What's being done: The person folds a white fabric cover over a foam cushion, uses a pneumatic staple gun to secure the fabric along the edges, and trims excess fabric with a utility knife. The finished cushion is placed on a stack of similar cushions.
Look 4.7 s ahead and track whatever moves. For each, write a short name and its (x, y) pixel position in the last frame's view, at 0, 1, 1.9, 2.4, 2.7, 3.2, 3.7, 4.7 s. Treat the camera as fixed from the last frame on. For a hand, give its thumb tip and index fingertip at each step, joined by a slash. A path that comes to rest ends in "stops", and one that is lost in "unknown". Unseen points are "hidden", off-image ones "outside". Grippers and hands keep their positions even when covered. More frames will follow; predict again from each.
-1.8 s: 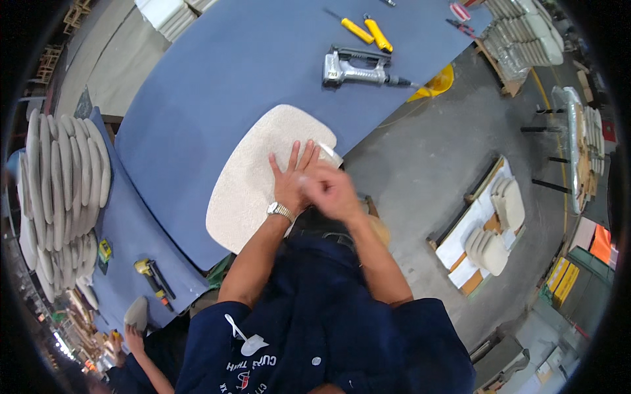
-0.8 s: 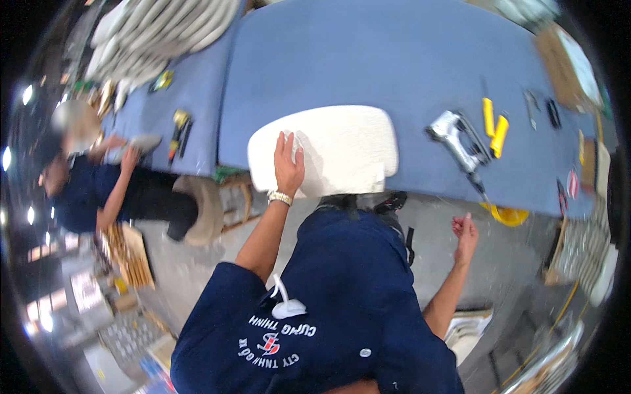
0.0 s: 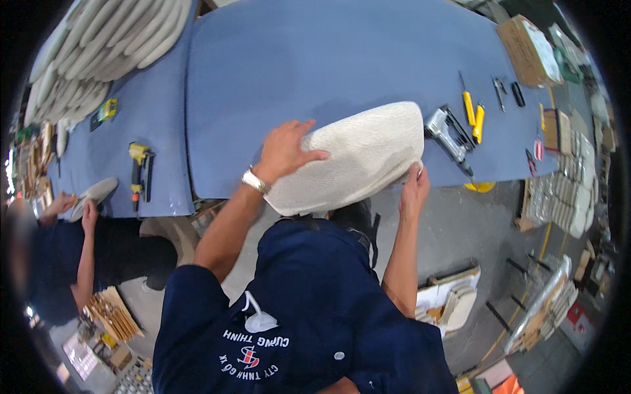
white fabric-covered cushion: (347, 160) (343, 139) (327, 158) (331, 149) (333, 150) (329, 152) (316, 147) (348, 181)
left hand: (326, 154)/(311, 123) (312, 175)/(295, 127) (327, 129)/(334, 105) (361, 170)/(376, 159) (358, 172)/(373, 165) (357, 172)/(370, 167) (238, 152)/(229, 141) (269, 184)/(268, 193)
right hand: (413, 164)/(406, 166) (388, 129)/(387, 139) (371, 181)/(365, 183) (363, 180)/(358, 186) (361, 181)/(358, 184) (365, 179)/(362, 179) (379, 177)/(376, 177) (448, 145)/(438, 157)

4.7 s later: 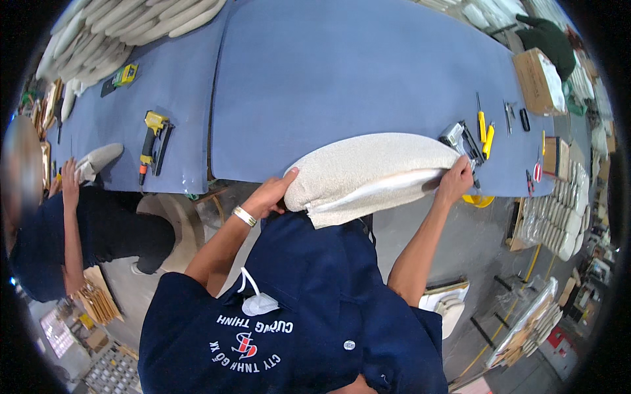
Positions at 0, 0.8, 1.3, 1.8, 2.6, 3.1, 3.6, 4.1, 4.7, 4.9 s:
white fabric-covered cushion: (373, 177) (382, 152) (397, 146) (389, 148) (402, 158) (403, 155) (408, 154) (410, 155) stops
left hand: (295, 172)/(288, 182) (316, 189)/(330, 141) (372, 135)/(376, 125) (410, 150)/(438, 122) (400, 176)/(428, 159) (398, 176)/(430, 160) (399, 176)/(432, 159) (399, 176)/(434, 161) (405, 180)/(437, 156) (405, 180)/(436, 157)
right hand: (465, 155)/(454, 166) (450, 131)/(443, 140) (449, 123)/(439, 122) (441, 131)/(434, 135) (428, 167)/(434, 168) (436, 171)/(437, 179) (439, 170)/(438, 174) (442, 172)/(441, 178) (438, 171)/(435, 179) (437, 174)/(433, 182)

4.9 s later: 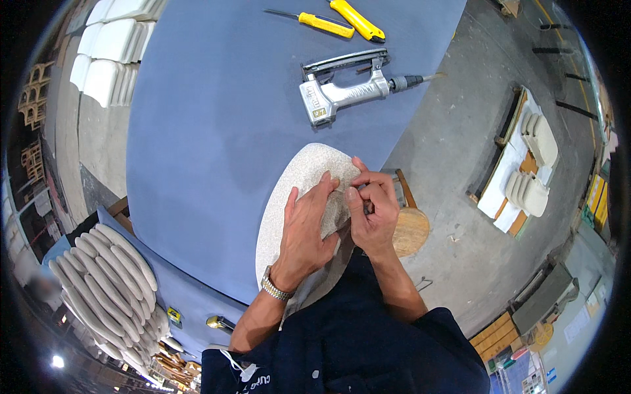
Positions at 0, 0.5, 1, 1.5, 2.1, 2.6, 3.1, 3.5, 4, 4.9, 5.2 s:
left hand: (332, 233)/(327, 174) (322, 235)/(333, 197) (314, 224)/(309, 172) (314, 221)/(293, 171) (315, 226)/(318, 185) (316, 224)/(314, 182) (320, 217)/(313, 159) (321, 216)/(318, 171) (322, 224)/(324, 187) (316, 221)/(321, 177) (314, 216)/(317, 174)
right hand: (348, 189)/(354, 201) (345, 192)/(353, 205) (331, 188)/(340, 199) (331, 191)/(340, 199) (335, 181)/(342, 195) (335, 182)/(344, 191) (317, 211)/(331, 210) (321, 211)/(334, 211) (327, 167)/(331, 150) (341, 141)/(346, 109) (337, 98)/(320, 73)

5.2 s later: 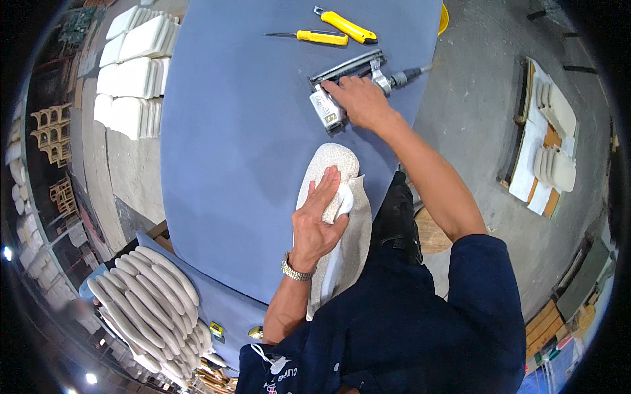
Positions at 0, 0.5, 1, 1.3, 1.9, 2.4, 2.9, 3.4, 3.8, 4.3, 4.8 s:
white fabric-covered cushion: (332, 227) (329, 225) (329, 225) (330, 224) (328, 223) (327, 220) (322, 217) (322, 213) (321, 213) (325, 230) (325, 223)
silver pneumatic staple gun: (350, 91) (399, 210) (383, 217) (376, 220) (384, 228) (377, 223) (378, 226) (378, 220) (371, 211) (384, 135) (360, 110)
left hand: (340, 213)/(337, 173) (341, 216)/(340, 173) (335, 215)/(333, 173) (334, 214)/(330, 173) (336, 219)/(336, 177) (336, 219)/(336, 176) (337, 222)/(339, 177) (337, 221)/(343, 178) (334, 218)/(331, 171) (317, 199)/(294, 158) (352, 196)/(310, 174)
right hand: (347, 104)/(327, 83) (384, 224)/(387, 179) (369, 228)/(372, 184) (371, 233)/(367, 183) (375, 242)/(373, 189) (374, 236)/(365, 182) (372, 238)/(370, 189) (375, 240)/(367, 182) (370, 230)/(360, 177) (390, 150)/(374, 109) (343, 172)/(358, 165)

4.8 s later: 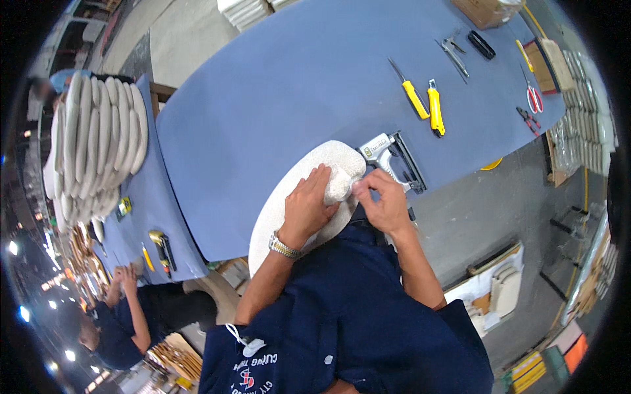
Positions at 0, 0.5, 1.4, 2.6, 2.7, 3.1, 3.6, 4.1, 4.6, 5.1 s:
white fabric-covered cushion: (304, 205) (303, 204) (303, 193) (308, 183) (308, 183) (308, 188) stops
silver pneumatic staple gun: (392, 162) (392, 162) (392, 162) (392, 162) (392, 162) (392, 162) (392, 162) (392, 162) (389, 167) (380, 195)
left hand: (333, 205)/(325, 166) (342, 211)/(342, 163) (334, 206)/(344, 171) (331, 202)/(341, 160) (338, 199)/(343, 156) (339, 173)/(336, 143) (339, 173)/(331, 137) (335, 185)/(330, 138) (337, 181)/(335, 136) (335, 188)/(343, 138)
right hand: (352, 186)/(362, 191) (350, 178)/(359, 188) (353, 172)/(355, 177) (350, 170)/(355, 182) (350, 171)/(354, 183) (345, 168)/(349, 181) (344, 166)/(346, 182) (341, 167)/(343, 176) (377, 183)/(390, 159) (371, 206)/(372, 165)

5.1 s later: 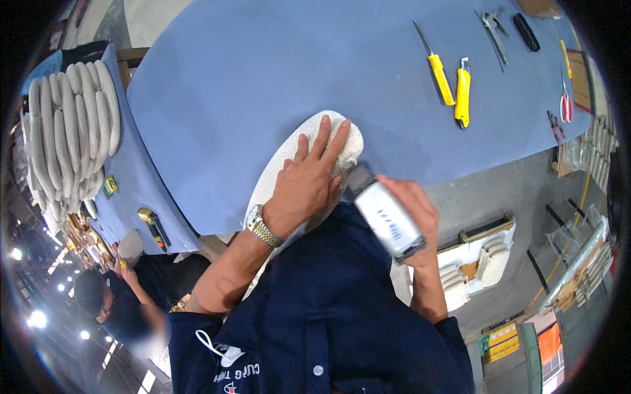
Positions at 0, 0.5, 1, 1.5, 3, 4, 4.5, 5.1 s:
white fabric-covered cushion: (298, 187) (300, 177) (305, 170) (299, 179) (304, 194) (268, 171) stops
silver pneumatic staple gun: (386, 215) (373, 213) (374, 216) (370, 209) (420, 140) (407, 148) stops
left hand: (333, 181)/(346, 125) (331, 185)/(347, 126) (337, 189)/(351, 132) (336, 181)/(324, 125) (368, 187)/(345, 138) (251, 184)/(228, 175) (310, 169)/(295, 144) (294, 168)/(276, 152)
right hand: (374, 224)/(381, 176) (360, 219)/(369, 173) (363, 221)/(368, 174) (362, 217)/(368, 172) (415, 150)/(431, 123) (339, 147)/(340, 119) (342, 158)/(340, 126) (345, 145)/(346, 117)

